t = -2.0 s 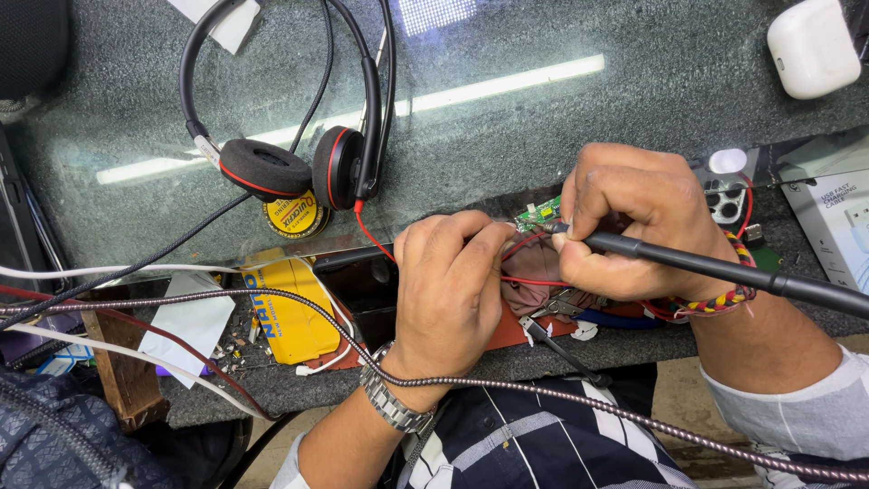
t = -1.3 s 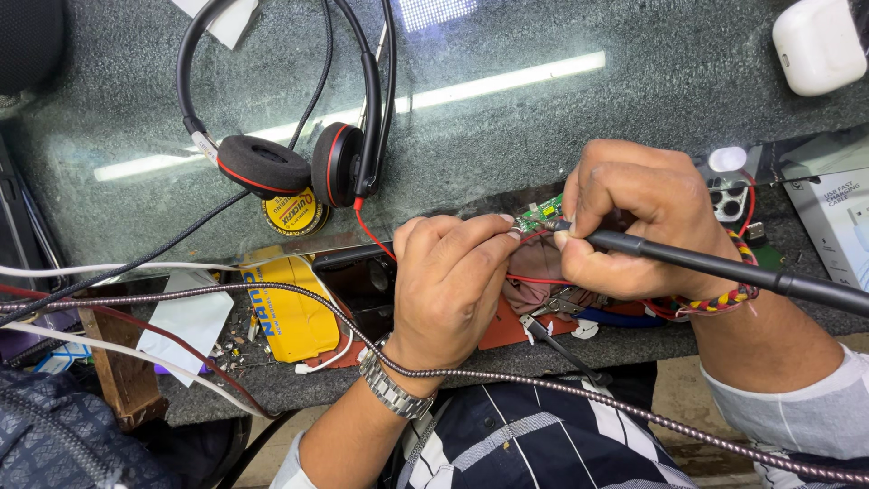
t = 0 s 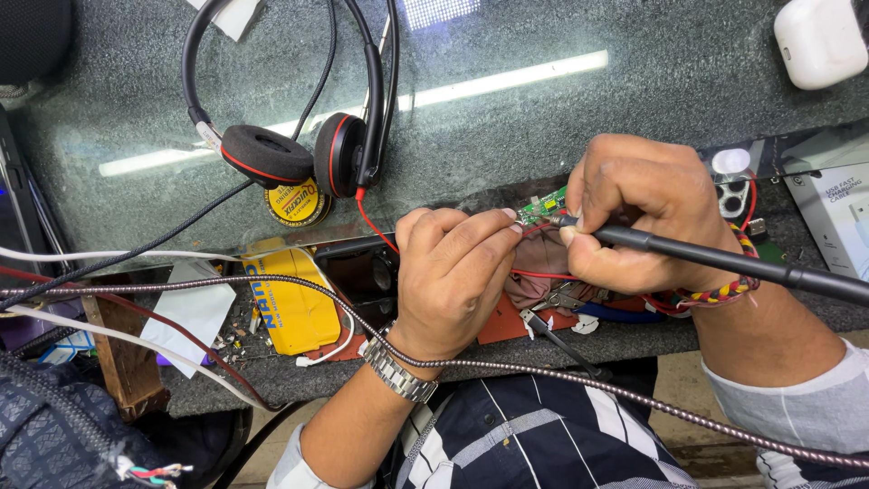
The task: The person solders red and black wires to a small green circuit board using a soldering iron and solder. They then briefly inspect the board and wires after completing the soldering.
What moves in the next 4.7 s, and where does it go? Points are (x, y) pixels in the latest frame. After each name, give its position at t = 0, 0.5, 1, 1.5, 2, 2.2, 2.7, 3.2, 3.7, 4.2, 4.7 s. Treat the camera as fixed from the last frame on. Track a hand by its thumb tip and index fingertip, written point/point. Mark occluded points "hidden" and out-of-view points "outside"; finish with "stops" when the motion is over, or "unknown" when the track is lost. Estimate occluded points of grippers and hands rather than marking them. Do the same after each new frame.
black soldering iron: (716, 258) (716, 253) (717, 254) (718, 255) (716, 250) (723, 245) (733, 227) (689, 260) (423, 409) outside outside
left hand: (515, 246)/(516, 230) (513, 252)/(517, 232) (516, 251)/(519, 234) (514, 253)/(519, 239) (512, 248)/(517, 238) (512, 248)/(516, 238) (510, 241)/(513, 231) (502, 305)/(490, 280) (465, 469)/(446, 464) outside outside
right hand: (569, 232)/(605, 227) (563, 231)/(603, 226) (565, 229)/(602, 226) (565, 232)/(600, 227) (566, 229)/(605, 224) (568, 228)/(605, 224) (588, 213)/(619, 207) (599, 197)/(643, 202) (433, 353)/(413, 341) (641, 258)/(659, 254) (657, 267)/(675, 260)

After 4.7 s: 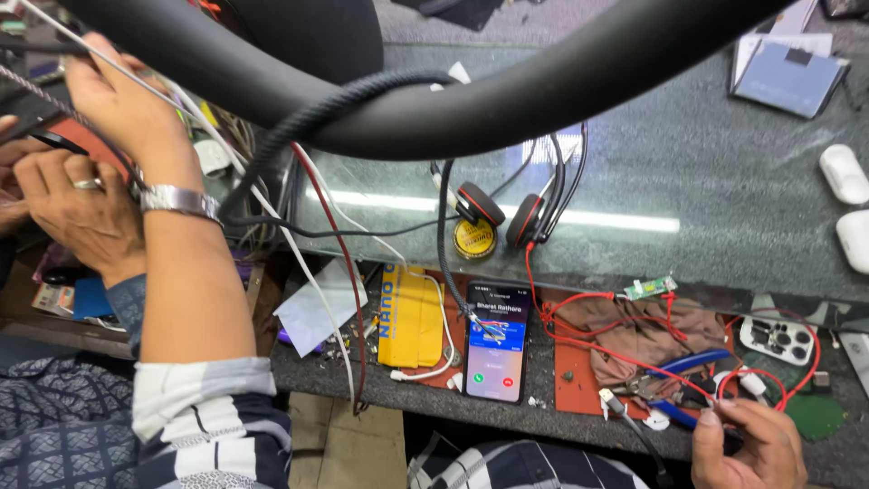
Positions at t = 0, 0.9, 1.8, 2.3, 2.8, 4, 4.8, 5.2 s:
flip smartphone: (496, 341) (496, 341) (496, 341) (491, 343) (435, 348) (432, 336) stops
left hand: (72, 13)/(97, 16) (123, 28)/(98, 5) unknown
right hand: (711, 413)/(729, 411) (699, 419)/(712, 420) (687, 422)/(701, 418) (682, 424)/(696, 423) (678, 426)/(692, 425) (652, 393)/(663, 380) outside outside

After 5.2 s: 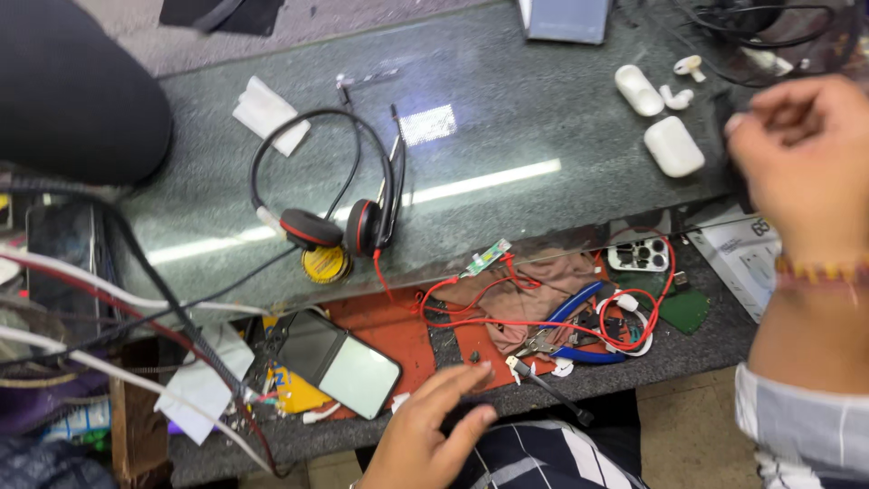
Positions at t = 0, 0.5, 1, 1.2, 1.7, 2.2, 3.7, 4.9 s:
small green circuit board: (489, 257) (489, 257) (478, 261) (476, 264) (472, 316) (481, 341) (479, 356) (479, 338)
black plastic inline control casing: (726, 136) (487, 365) (492, 358) (489, 343) (507, 330) (504, 343) (489, 351) (491, 337)
red headset cable: (523, 322) (523, 322) (523, 322) (523, 322) (462, 313) (478, 317) (506, 304) (511, 313)
left hand: (488, 417)/(484, 367) (492, 382)/(487, 336) (484, 373)/(473, 336) (484, 358)/(471, 325) (495, 339)/(485, 310) (499, 350)/(489, 324) (476, 353)/(482, 314) (485, 347)/(474, 306)
right hand: (723, 128)/(744, 115) (513, 362)/(513, 347) (510, 275)/(498, 242) (509, 269)/(501, 249) (519, 313)/(508, 295) (527, 354)/(515, 333) (513, 367)/(513, 351) (529, 342)/(523, 326)

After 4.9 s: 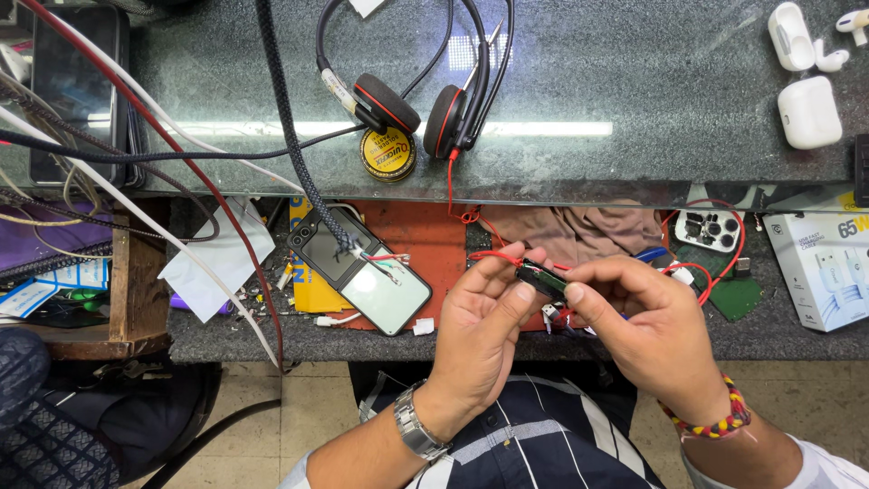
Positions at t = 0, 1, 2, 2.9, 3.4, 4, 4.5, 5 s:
small green circuit board: (543, 277) (537, 280) (541, 296) (542, 304) (537, 304) (529, 307) stops
black plastic inline control casing: (540, 283) (529, 285) (537, 291) (546, 296) (541, 297) (524, 303) stops
left hand: (527, 292)/(522, 248) (516, 298)/(506, 257) (518, 301)/(522, 259) (521, 299)/(519, 252) (522, 298)/(516, 258) (516, 300)/(507, 262) (515, 300)/(504, 259) (523, 309)/(514, 271)
right hand: (573, 297)/(568, 280) (571, 301)/(577, 277) (572, 303)/(571, 289) (568, 315)/(582, 294) (562, 317)/(575, 290) (552, 324)/(554, 298) (544, 321)/(547, 302) (545, 317)/(551, 298)

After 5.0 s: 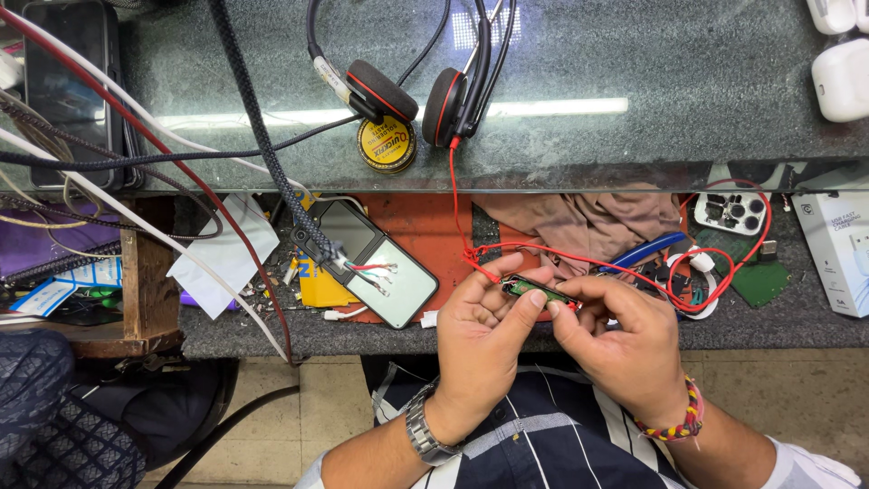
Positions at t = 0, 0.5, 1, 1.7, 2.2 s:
small green circuit board: (539, 293) (526, 288) (524, 286) (526, 292) (549, 341)
black plastic inline control casing: (536, 289) (523, 286) (522, 283) (523, 289) (554, 343)
red headset cable: (577, 258) (576, 260) (577, 260) (575, 259) (532, 281)
left hand: (533, 298)/(523, 259) (518, 289)/(507, 254) (519, 289)/(501, 245) (520, 293)/(502, 245) (544, 362)/(516, 258)
right hand: (556, 307)/(563, 287) (559, 322)/(569, 298) (570, 311)/(566, 304) (560, 309)/(549, 284) (545, 297)/(537, 308)

